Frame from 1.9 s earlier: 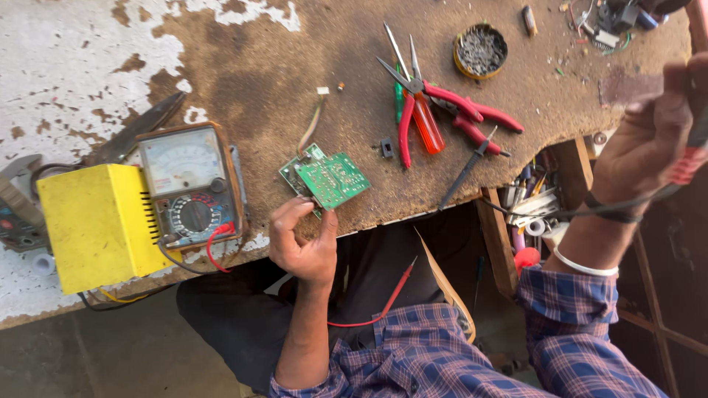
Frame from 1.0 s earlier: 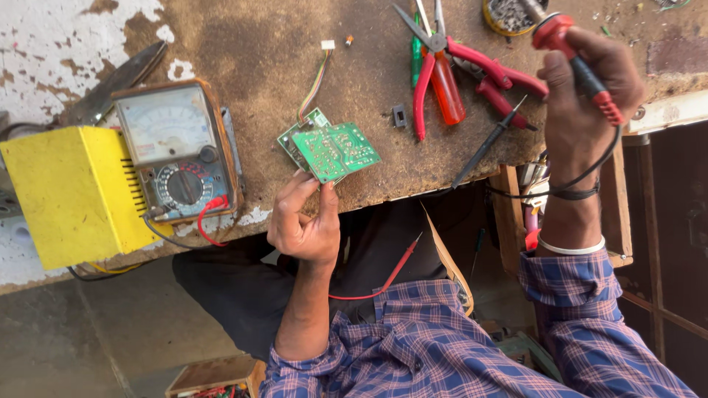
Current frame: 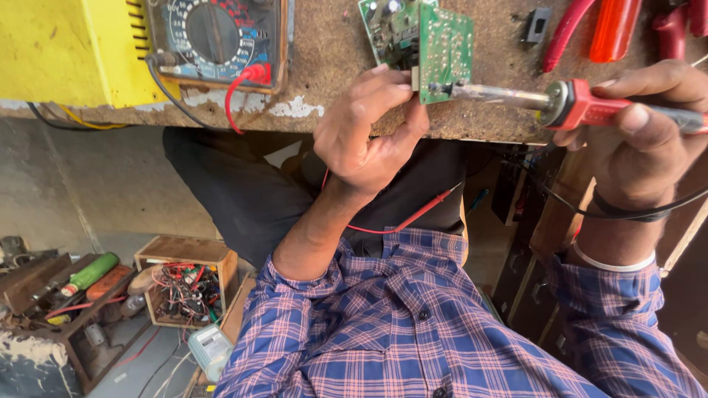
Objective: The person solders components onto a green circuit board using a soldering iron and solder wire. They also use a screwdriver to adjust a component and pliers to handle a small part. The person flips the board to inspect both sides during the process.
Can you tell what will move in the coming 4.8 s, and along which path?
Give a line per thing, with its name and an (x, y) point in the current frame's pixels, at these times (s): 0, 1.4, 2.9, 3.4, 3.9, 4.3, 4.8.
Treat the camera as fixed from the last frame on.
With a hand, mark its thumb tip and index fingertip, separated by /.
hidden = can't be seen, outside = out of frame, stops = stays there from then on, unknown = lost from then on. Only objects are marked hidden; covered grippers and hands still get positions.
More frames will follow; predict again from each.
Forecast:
green circuit board with solder traces: (445, 52) (449, 65) (448, 57) (445, 60) (439, 58) (440, 61) (446, 58)
red-handled soldering iron: (581, 106) (585, 99) (564, 132) (555, 135) (512, 155) (549, 123) (560, 104)
left hand: (423, 91)/(401, 86) (415, 100)/(402, 65) (414, 89)/(399, 58) (412, 90)/(397, 62) (407, 83)/(393, 58) stops
right hand: (633, 111)/(606, 105) (619, 116)/(605, 102) (573, 162)/(594, 145) (560, 166)/(580, 154) (517, 179)/(525, 181) (554, 161)/(576, 135) (570, 143)/(591, 110)

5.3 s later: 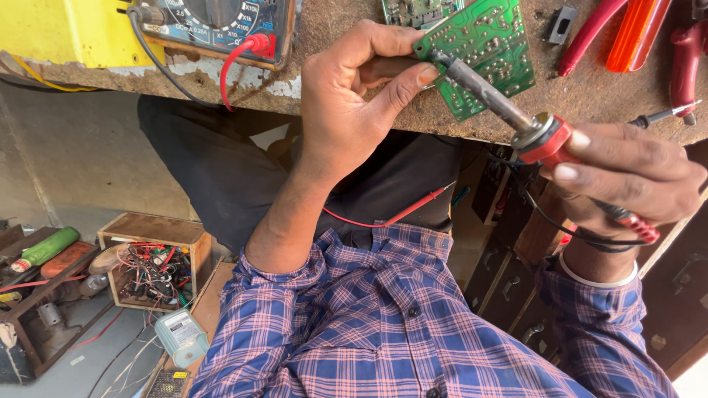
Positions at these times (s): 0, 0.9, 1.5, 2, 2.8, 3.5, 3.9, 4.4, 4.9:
red-handled soldering iron: (547, 143) (574, 131) (576, 142) (569, 136) (550, 149) (551, 148) (557, 148) (550, 148) (548, 146)
right hand: (555, 185)/(564, 178) (572, 169)/(603, 151) (569, 178)/(601, 168) (568, 173)/(602, 159) (554, 181)/(569, 181) (547, 181)/(569, 175) (553, 181)/(580, 177) (548, 180)/(571, 174) (552, 174)/(559, 178)

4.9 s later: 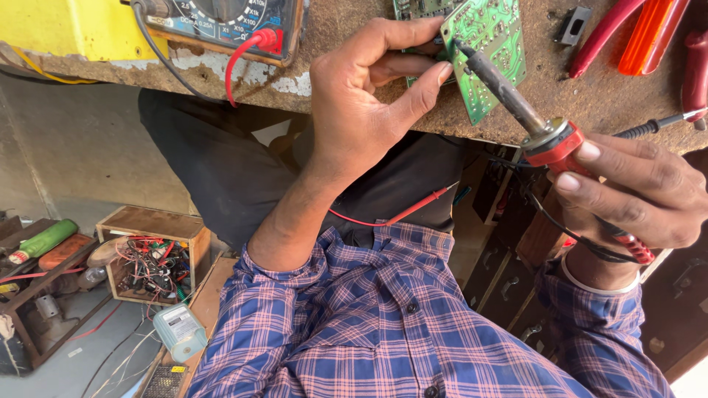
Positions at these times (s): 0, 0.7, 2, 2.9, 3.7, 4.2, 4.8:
green circuit board with solder traces: (486, 51) (488, 54) (487, 52) (484, 54) (483, 56) (504, 63) (513, 79)
red-handled soldering iron: (555, 146) (557, 145) (570, 143) (560, 151) (590, 104) outside outside
left hand: (442, 73)/(432, 35) (442, 67)/(431, 43) (447, 63)/(438, 44) (447, 67)/(438, 46) (442, 68)/(434, 51) (453, 68)/(451, 49) (466, 85)/(461, 63)
right hand: (559, 174)/(566, 178) (566, 162)/(570, 169) (575, 164)/(586, 176) (572, 200)/(575, 190) (625, 136)/(637, 111) outside outside

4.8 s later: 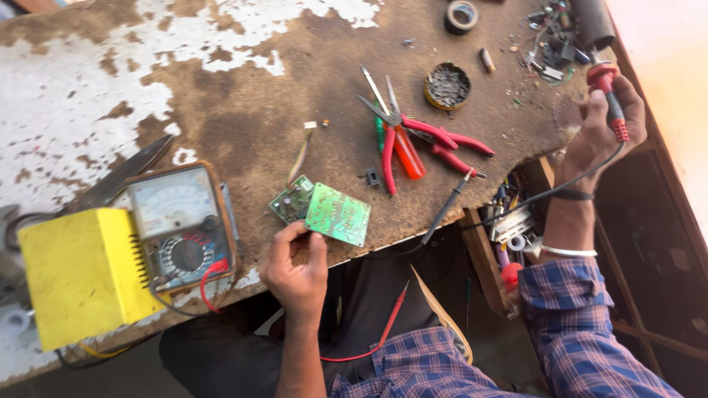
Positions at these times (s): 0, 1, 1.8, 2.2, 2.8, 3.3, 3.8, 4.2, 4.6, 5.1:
green circuit board with solder traces: (337, 214) (334, 213) (339, 222) (339, 234) (336, 223) (337, 221) (338, 223) (337, 225) (350, 228) (348, 222)
red-handled soldering iron: (603, 80) (548, 105) hidden hidden hidden hidden hidden hidden (522, 116) (522, 116)
left hand: (316, 230)/(305, 224) (320, 231)/(306, 228) (320, 242)/(305, 230) (321, 261)/(307, 238) (324, 240)/(304, 240) (322, 236)/(305, 237) (326, 234)/(305, 227) (321, 239)/(307, 232) (331, 245)/(320, 235) (326, 237)/(313, 226)
right hand: (599, 93)/(615, 78) (550, 94)/(553, 82) (338, 253)/(335, 190) (343, 265)/(333, 203) (333, 255)/(337, 194) (332, 251)/(338, 191) (334, 254)/(341, 191) (334, 254)/(332, 191) (342, 262)/(338, 189) (339, 251)/(343, 189)

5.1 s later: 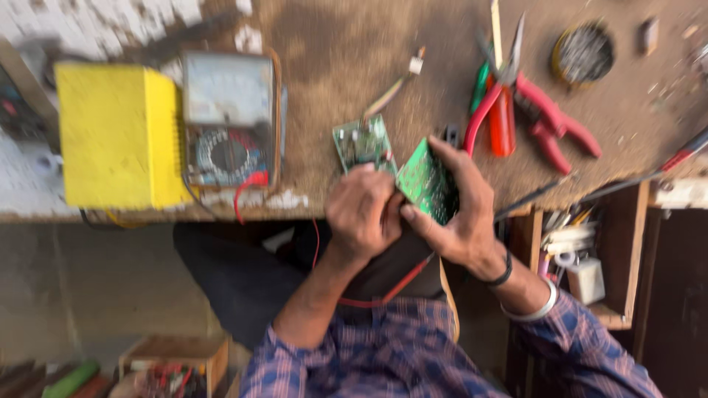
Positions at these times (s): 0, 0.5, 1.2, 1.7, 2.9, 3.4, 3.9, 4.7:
green circuit board with solder traces: (427, 184) (418, 191) (416, 196) (330, 164) (333, 160) (338, 160) (332, 160) (354, 173)
red-handled soldering iron: (692, 148) (692, 148) (692, 148) (692, 148) hidden hidden outside outside
left hand: (398, 192)/(387, 175) (407, 201)/(393, 189) (392, 209)/(394, 196) (291, 179)/(306, 162) (293, 175)/(305, 156) (305, 168)/(309, 150) (297, 165)/(301, 157) (324, 173)/(320, 161)
right hand: (406, 211)/(433, 144) (405, 223)/(423, 160) (399, 232)/(427, 157) unknown

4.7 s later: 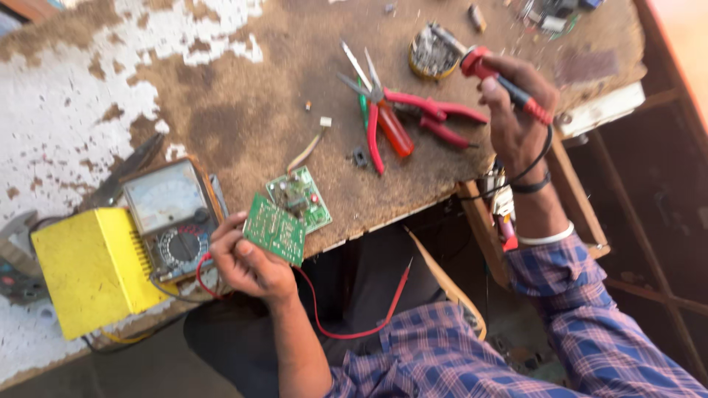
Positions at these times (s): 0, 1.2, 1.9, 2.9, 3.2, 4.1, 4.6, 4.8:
green circuit board with solder traces: (274, 230) (279, 226) (274, 224) (286, 221) (285, 221) (300, 209) (300, 213) (298, 217)
red-handled soldering iron: (479, 64) (318, 193) (298, 212) (522, 76) (613, 89) (574, 98) (582, 112) (594, 115)
left hand: (242, 242)/(246, 232) (263, 225)/(250, 216) (265, 225)/(251, 219) (266, 228)/(251, 226) (267, 227)/(249, 223) (286, 211)/(270, 209) stops
right hand: (490, 76)/(486, 58) (419, 171)/(401, 164) (406, 175)/(388, 184) (595, 75)/(567, 75) (664, 80)/(633, 88) (611, 106)/(606, 104) (607, 107)/(601, 99) (616, 111)/(609, 97)

